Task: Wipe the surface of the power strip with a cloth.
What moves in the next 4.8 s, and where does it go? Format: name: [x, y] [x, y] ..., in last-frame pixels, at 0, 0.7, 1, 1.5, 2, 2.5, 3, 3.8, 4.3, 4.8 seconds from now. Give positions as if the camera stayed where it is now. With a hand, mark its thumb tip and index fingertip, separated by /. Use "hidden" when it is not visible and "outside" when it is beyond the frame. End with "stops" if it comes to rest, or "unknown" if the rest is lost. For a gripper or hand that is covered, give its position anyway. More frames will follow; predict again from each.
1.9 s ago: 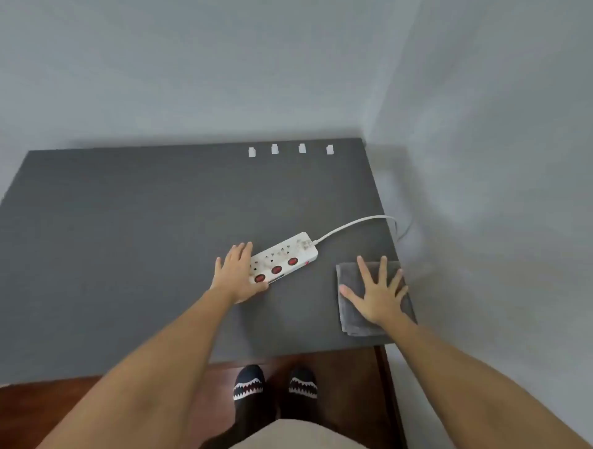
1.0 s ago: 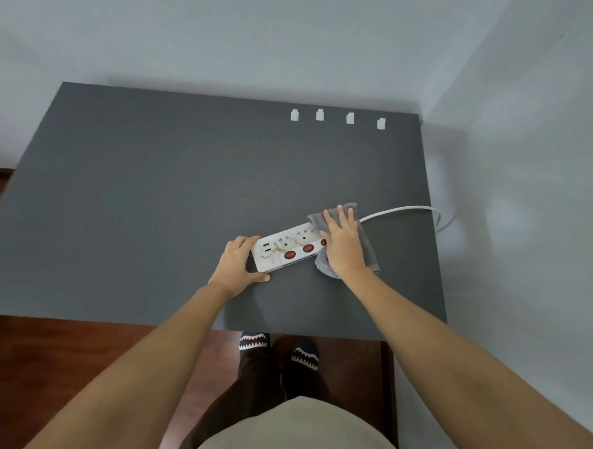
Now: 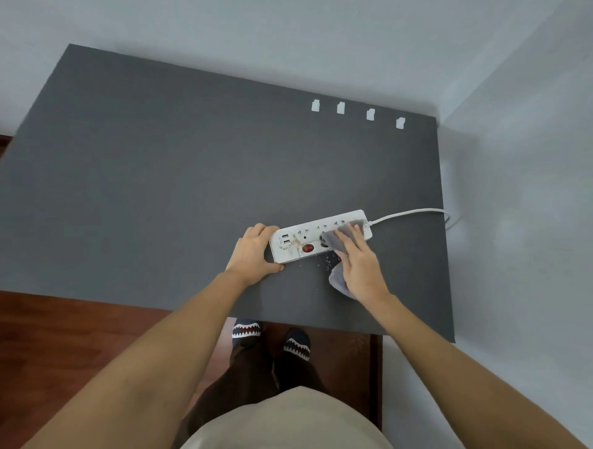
white power strip with red switches and cable: [321, 236] [324, 235] [321, 235] [322, 234] [328, 231] [328, 241] [325, 237] [327, 265] [340, 262] [320, 228]
gray cloth: [347, 259] [310, 253] [351, 257] [327, 271] [353, 260] [366, 253] [334, 251] [374, 256] [367, 265] [396, 242]
left hand: [283, 267]/[280, 232] [283, 271]/[278, 232] [284, 271]/[280, 233] [282, 266]/[283, 233] [288, 257]/[292, 230] [277, 260]/[288, 244] [290, 255]/[286, 244] [293, 264]/[309, 275] [300, 232]/[296, 246] [262, 212]/[277, 230]
right hand: [342, 249]/[338, 230] [294, 254]/[287, 230] [340, 255]/[336, 232] [316, 274]/[306, 249] [346, 247]/[349, 225] [355, 239]/[363, 219] [325, 257]/[316, 232] [337, 289]/[340, 241] [327, 248]/[350, 244] [397, 204]/[391, 234]

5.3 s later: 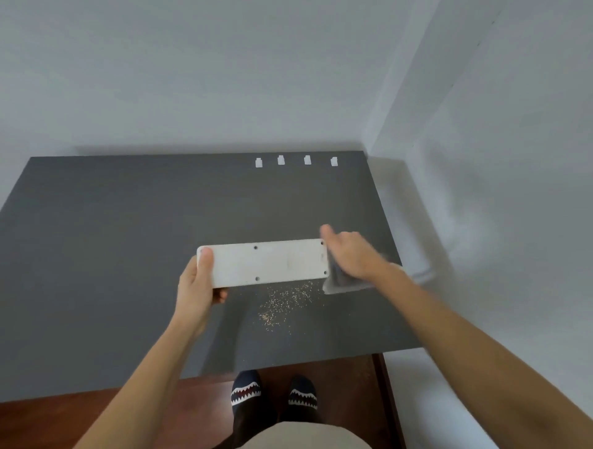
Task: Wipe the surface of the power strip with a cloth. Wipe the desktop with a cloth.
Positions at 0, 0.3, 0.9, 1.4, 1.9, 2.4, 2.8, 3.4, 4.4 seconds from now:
white power strip with red switches and cable: [264, 262] [227, 249] [210, 225] [250, 255] [266, 236] [243, 209] [255, 188] stops
gray cloth: [347, 273] [393, 254] [405, 245] [388, 238] [366, 249] [428, 223] [385, 189] [391, 167] [202, 342]
left hand: [201, 249]/[221, 260] [164, 232]/[187, 248] [139, 211]/[165, 210] [224, 271]/[235, 260] [223, 266]/[239, 232] [207, 235]/[215, 187] [226, 207]/[229, 178] [230, 211]/[225, 177] [140, 303]/[142, 284]
right hand: [329, 226]/[338, 257] [377, 212]/[380, 246] [398, 197]/[385, 223] [379, 191]/[391, 228] [333, 199]/[347, 234] [414, 178]/[415, 210] [376, 157]/[383, 181] [408, 133]/[399, 155] [186, 364]/[195, 333]

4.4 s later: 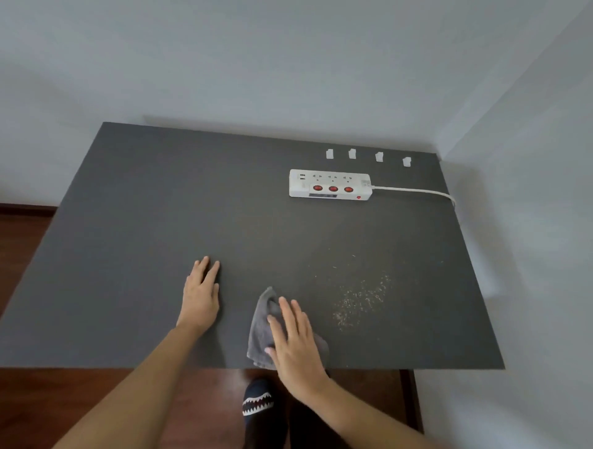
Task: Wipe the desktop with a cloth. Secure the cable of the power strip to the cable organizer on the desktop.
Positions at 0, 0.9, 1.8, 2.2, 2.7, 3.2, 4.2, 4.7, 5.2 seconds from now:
white power strip with red switches and cable: [330, 184] [330, 184] [330, 184] [330, 184] [330, 184] [330, 184] [330, 185] [264, 174] [258, 151]
gray cloth: [281, 335] [419, 269] [301, 358] [354, 305] [464, 326] [475, 327] [480, 317] stops
left hand: [212, 286]/[214, 266] [256, 269]/[244, 253] [254, 270]/[246, 252] [253, 271]/[246, 252] [252, 272]/[245, 253] [256, 270]/[246, 251] [350, 195]/[351, 177] [325, 170]/[327, 169] [324, 154]/[316, 159]
right hand: [266, 356]/[272, 324] [411, 259]/[424, 245] [297, 365]/[290, 338] [347, 302]/[360, 281] [462, 316]/[470, 303] [478, 319]/[487, 300] [410, 202]/[406, 196] [342, 172]/[340, 172] [332, 152]/[332, 154]

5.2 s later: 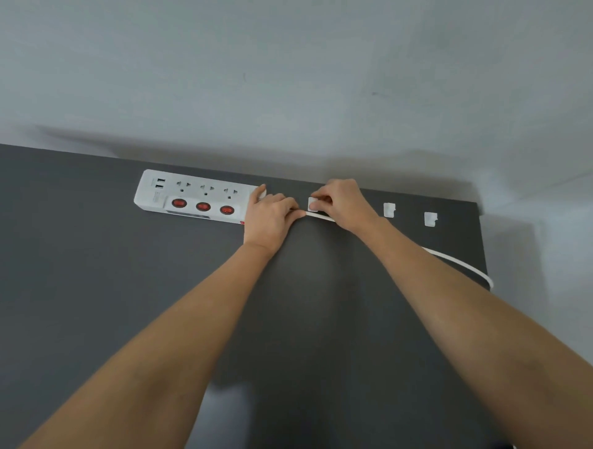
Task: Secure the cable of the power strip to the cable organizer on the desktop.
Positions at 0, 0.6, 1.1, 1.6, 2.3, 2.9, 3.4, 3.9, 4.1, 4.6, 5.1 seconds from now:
left hand: [302, 206]/[291, 211] [299, 199]/[289, 208] [294, 196]/[286, 202] [335, 209]/[335, 208] [338, 200]/[336, 200] [380, 208]/[380, 208] [381, 203]/[381, 205] [423, 216]/[423, 210] [423, 213]/[421, 213] [423, 211]/[421, 209] [253, 226]/[251, 179]
right hand: [315, 204]/[315, 206] [313, 199]/[318, 206] [312, 204]/[312, 205] [351, 202]/[348, 203] [348, 198]/[347, 202] [390, 205]/[387, 206] [394, 201]/[389, 207] [435, 215]/[433, 210] [437, 212]/[432, 216] [437, 214]/[430, 212] [463, 229]/[458, 222]

